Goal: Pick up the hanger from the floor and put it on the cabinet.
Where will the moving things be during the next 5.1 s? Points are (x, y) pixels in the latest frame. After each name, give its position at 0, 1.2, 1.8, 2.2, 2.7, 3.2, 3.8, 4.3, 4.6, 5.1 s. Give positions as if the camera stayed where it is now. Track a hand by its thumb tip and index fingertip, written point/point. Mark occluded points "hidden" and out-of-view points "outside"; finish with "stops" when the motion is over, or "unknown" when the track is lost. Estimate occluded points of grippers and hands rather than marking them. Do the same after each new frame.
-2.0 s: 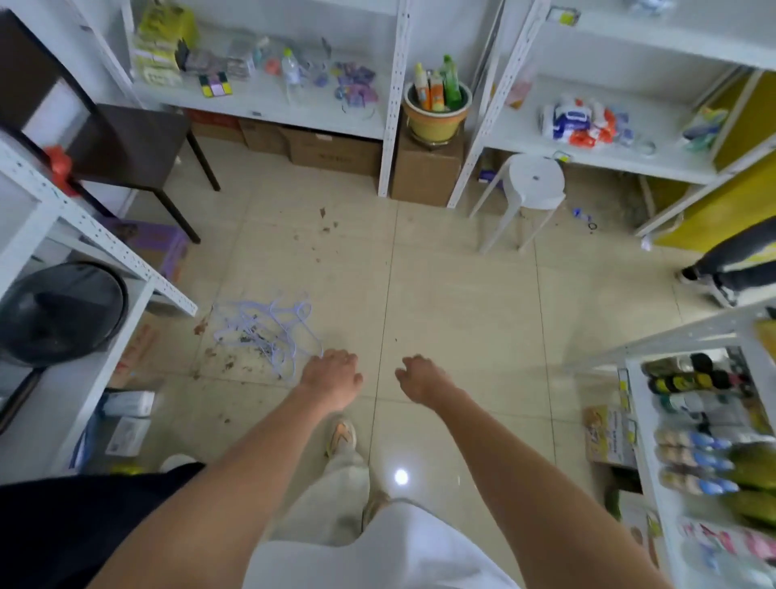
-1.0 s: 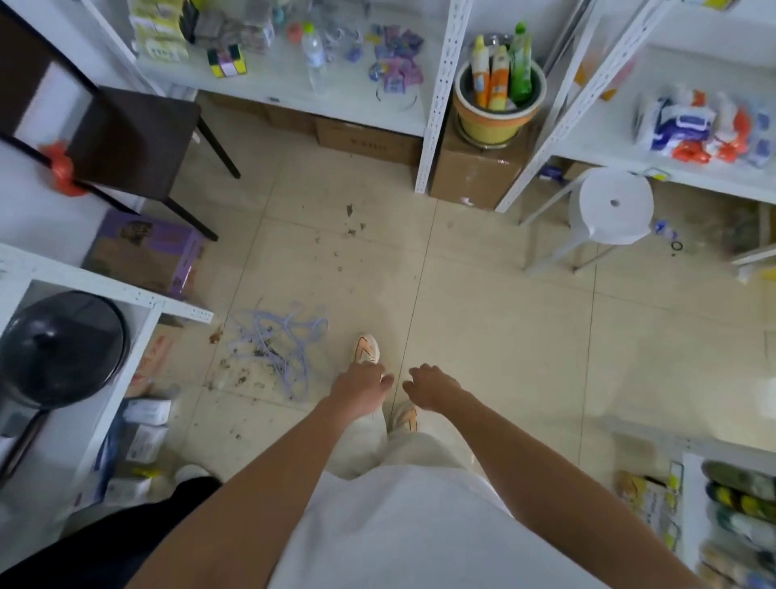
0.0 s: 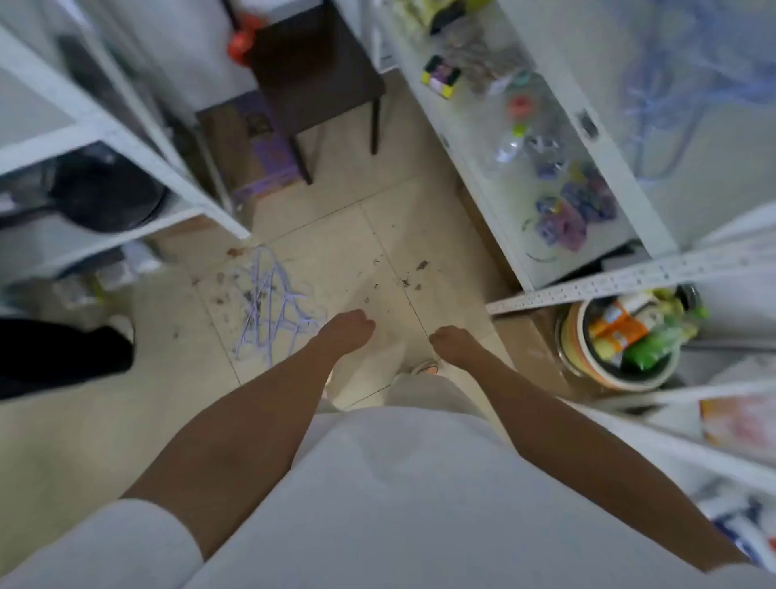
light blue hanger: (272, 295) (272, 295) (272, 295) (274, 304) (282, 304) (265, 309) (206, 278) (294, 217) (387, 124) (649, 56)
light blue hanger: (273, 328) (273, 328) (273, 328) (273, 328) (282, 321) (281, 317) (264, 353) (242, 271) (299, 166) (559, 20)
left hand: (369, 320)/(361, 322) (271, 340)/(283, 341) (315, 291)/(321, 292) (324, 308)/(330, 311) (313, 317)/(313, 314) (297, 319)/(302, 315) (246, 343)/(245, 337) (240, 252)/(241, 245) (312, 147)/(317, 135) (542, 29)/(571, 16)
right hand: (439, 337)/(441, 342) (286, 285)/(301, 287) (285, 285)/(284, 287) (297, 292)/(291, 296) (304, 301)/(303, 297) (274, 296)/(281, 294) (207, 273)/(207, 281) (286, 196)/(282, 193) (378, 87)/(388, 112) (728, 40)/(707, 40)

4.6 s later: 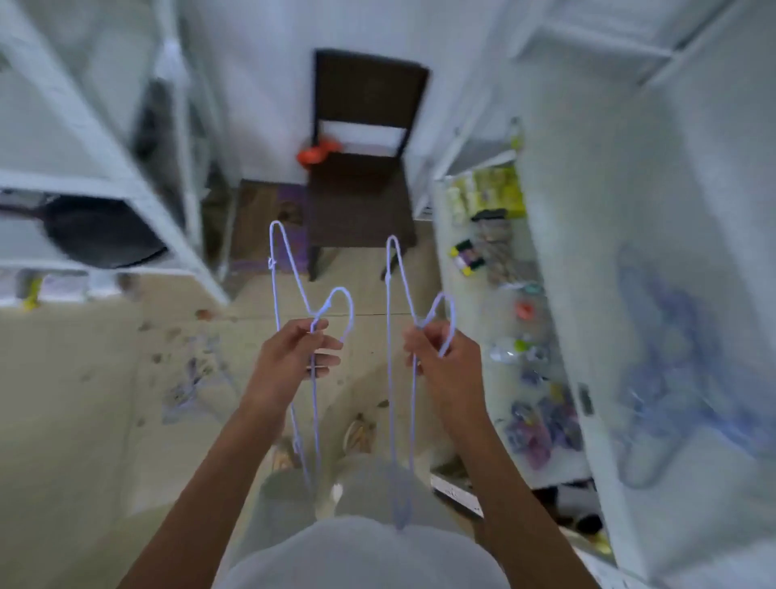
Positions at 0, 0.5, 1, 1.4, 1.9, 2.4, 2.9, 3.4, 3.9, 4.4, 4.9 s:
light blue hanger: (404, 370) (662, 419) (727, 384) (678, 349) stops
light blue hanger: (298, 352) (666, 364) outside (762, 349) (746, 358) hidden hidden hidden hidden hidden hidden
light blue hanger: (209, 383) (209, 383) (209, 383) (209, 383) (209, 383) (209, 383) (209, 383) (209, 383) (221, 390) (227, 363) (238, 357)
light blue hanger: (194, 376) (194, 376) (194, 376) (194, 376) (194, 376) (194, 376) (194, 376) (194, 376) (207, 382) (212, 374) (211, 377)
left hand: (320, 335)/(331, 326) (575, 342)/(606, 352) (670, 300)/(700, 320) (682, 332)/(674, 338) (677, 297)/(699, 298) (454, 331)/(443, 299) (203, 523)/(185, 497) (196, 476)/(202, 466) (216, 421)/(219, 422) (222, 399)/(228, 412) (214, 398)/(219, 394)
right hand: (409, 326)/(410, 346) (735, 425)/(718, 420) (722, 415)/(717, 398) (736, 423)/(684, 400) (748, 380)/(736, 377) (538, 330)/(535, 309) (276, 449)/(268, 412) (223, 417)/(233, 415) (243, 411)/(241, 404) (237, 386)/(238, 384) (242, 356)/(248, 356)

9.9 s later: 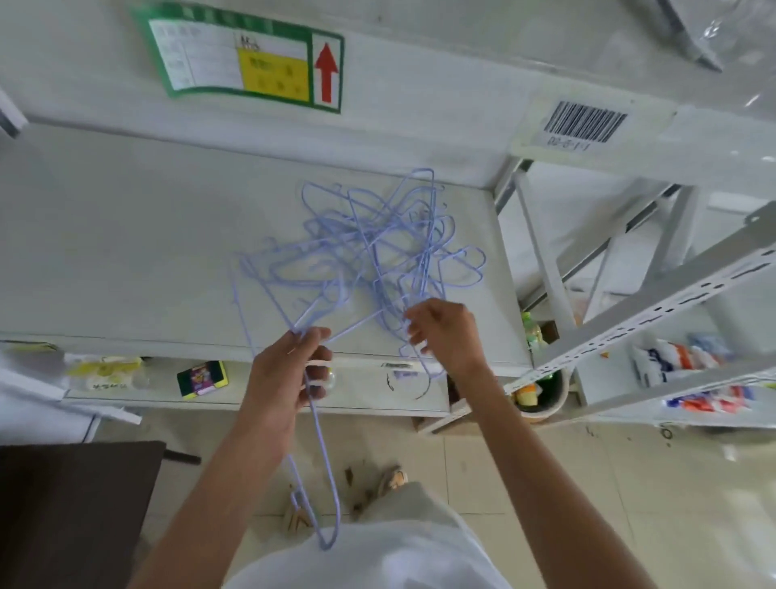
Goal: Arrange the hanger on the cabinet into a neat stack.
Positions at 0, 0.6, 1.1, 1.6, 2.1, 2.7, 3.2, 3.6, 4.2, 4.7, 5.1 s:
light blue hanger: hidden hidden hidden hidden (387, 245) (387, 245) (387, 245) (387, 245) (397, 242) (334, 277) (272, 382)
light blue hanger: (424, 273) (435, 283) (430, 231) (241, 375) (182, 439) (220, 409) (254, 389) (246, 384) (261, 381) (280, 376) (269, 414)
light blue hanger: (291, 395) (323, 378) (217, 361) (166, 381) (168, 445) (207, 416) (244, 392) (240, 383) (254, 381) (272, 378) (259, 417)
left hand: (317, 332)/(331, 338) (332, 342)/(358, 348) (206, 305)/(231, 306) (173, 342)/(197, 334) (164, 372)/(197, 366) (220, 335)/(255, 351) (248, 350)/(278, 355) (255, 353)/(286, 350) (261, 342)/(292, 339) (275, 326)/(304, 313) (298, 373)/(317, 351)
right hand: (419, 319)/(405, 324) (448, 276)/(444, 277) (450, 231)/(452, 232) (258, 281)/(263, 283) (219, 393)/(217, 404) (225, 420)/(215, 457) (252, 462)/(243, 491) (419, 303)/(419, 302) (386, 251)/(388, 254) (361, 304)/(359, 319) (297, 390)/(283, 392)

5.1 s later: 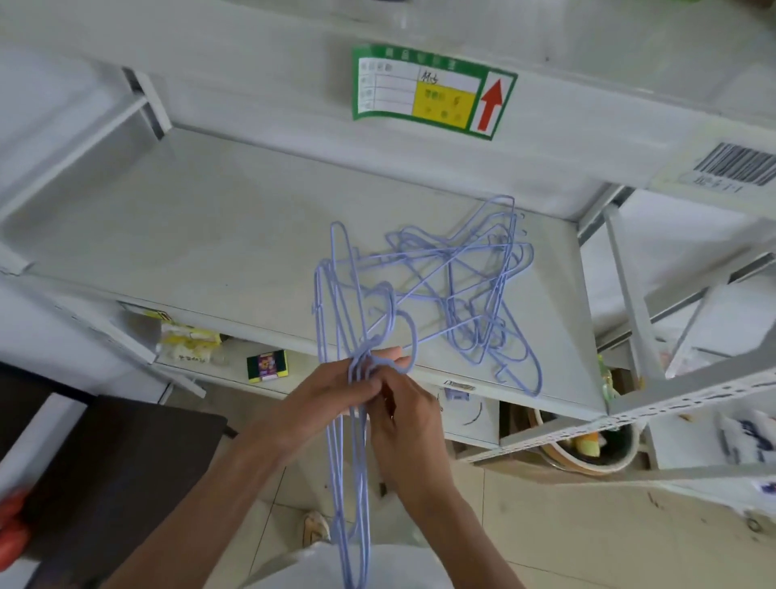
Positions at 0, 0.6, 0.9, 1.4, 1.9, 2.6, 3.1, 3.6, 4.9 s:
light blue hanger: (439, 291) (439, 291) (439, 291) (452, 303) (448, 264) (288, 395) (252, 400) (286, 426) (307, 428)
light blue hanger: (358, 376) (371, 401) (358, 370) (358, 358) (323, 357) (229, 400) (218, 411) (255, 432) (290, 433)
light blue hanger: (343, 407) (366, 401) (351, 373) (350, 360) (317, 359) (226, 400) (219, 414) (253, 435) (287, 434)
light blue hanger: (336, 408) (361, 401) (346, 373) (343, 360) (312, 360) (219, 402) (213, 419) (247, 438) (282, 436)
left hand: (380, 373)/(398, 356) (385, 356)/(409, 364) (373, 328)/(393, 336) (354, 317)/(381, 320) (315, 313)/(343, 308) (251, 363)/(283, 354) (258, 380)/(272, 371) (274, 356)/(292, 341) (309, 378)/(330, 372)
right hand: (378, 389)/(366, 388) (358, 436)/(343, 462) (375, 428)/(360, 448) (501, 321)/(507, 322) (499, 288)/(506, 302) (323, 378)/(330, 413) (221, 327)/(241, 383) (277, 424)/(254, 447) (296, 434)/(279, 435)

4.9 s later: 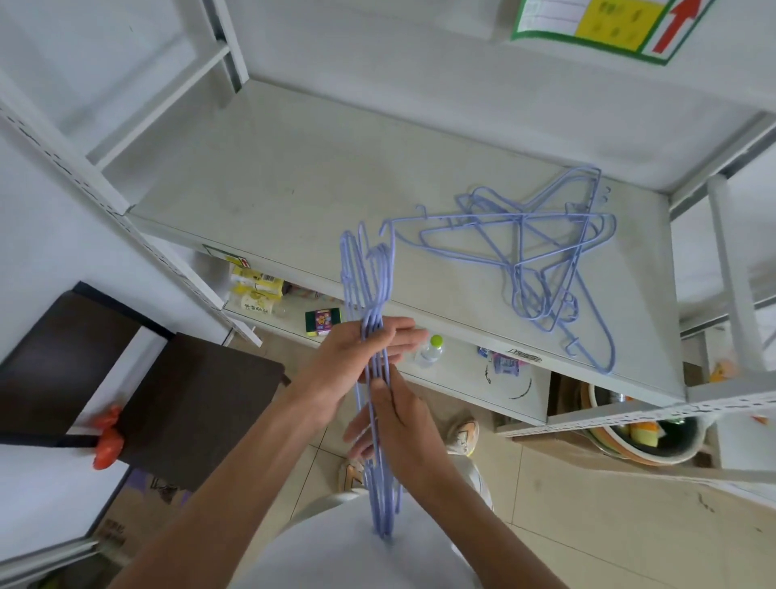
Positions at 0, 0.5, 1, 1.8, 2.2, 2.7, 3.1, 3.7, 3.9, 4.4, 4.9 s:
light blue hanger: (382, 376) (403, 339) (503, 332) (510, 342) (436, 312) (496, 329) (473, 339) (488, 324) (505, 334) (527, 330) (482, 343)
light blue hanger: (373, 376) (390, 344) (470, 338) (475, 352) (419, 316) (478, 328) (456, 339) (459, 330) (473, 339) (488, 336) (451, 353)
light blue hanger: (369, 378) (385, 344) (463, 339) (470, 354) (414, 317) (472, 330) (452, 340) (455, 332) (468, 341) (484, 337) (446, 354)
light blue hanger: (364, 379) (381, 345) (456, 340) (464, 356) (409, 319) (465, 332) (447, 341) (451, 334) (464, 343) (480, 338) (442, 355)
light blue hanger: (503, 237) (503, 237) (503, 237) (512, 235) (560, 217) (472, 328) (458, 337) (455, 328) (467, 337) (481, 337) (445, 357)
left hand: (392, 328)/(410, 325) (406, 301)/(426, 292) (492, 315)/(509, 316) (490, 309)/(504, 316) (448, 248)/(449, 255) (504, 278)/(521, 279) (485, 280)/(499, 267) (466, 276)/(494, 271) (482, 285)/(500, 294) (498, 295)/(506, 297) (451, 318)/(474, 309)
right hand: (378, 378)/(359, 378) (408, 429)/(388, 457) (512, 420)/(492, 419) (540, 254)/(530, 248) (613, 194)/(610, 191) (491, 236)/(474, 221) (488, 320)/(485, 334) (490, 377)/(476, 406) (503, 387)/(518, 420) (525, 385)/(508, 410) (519, 230)/(535, 233)

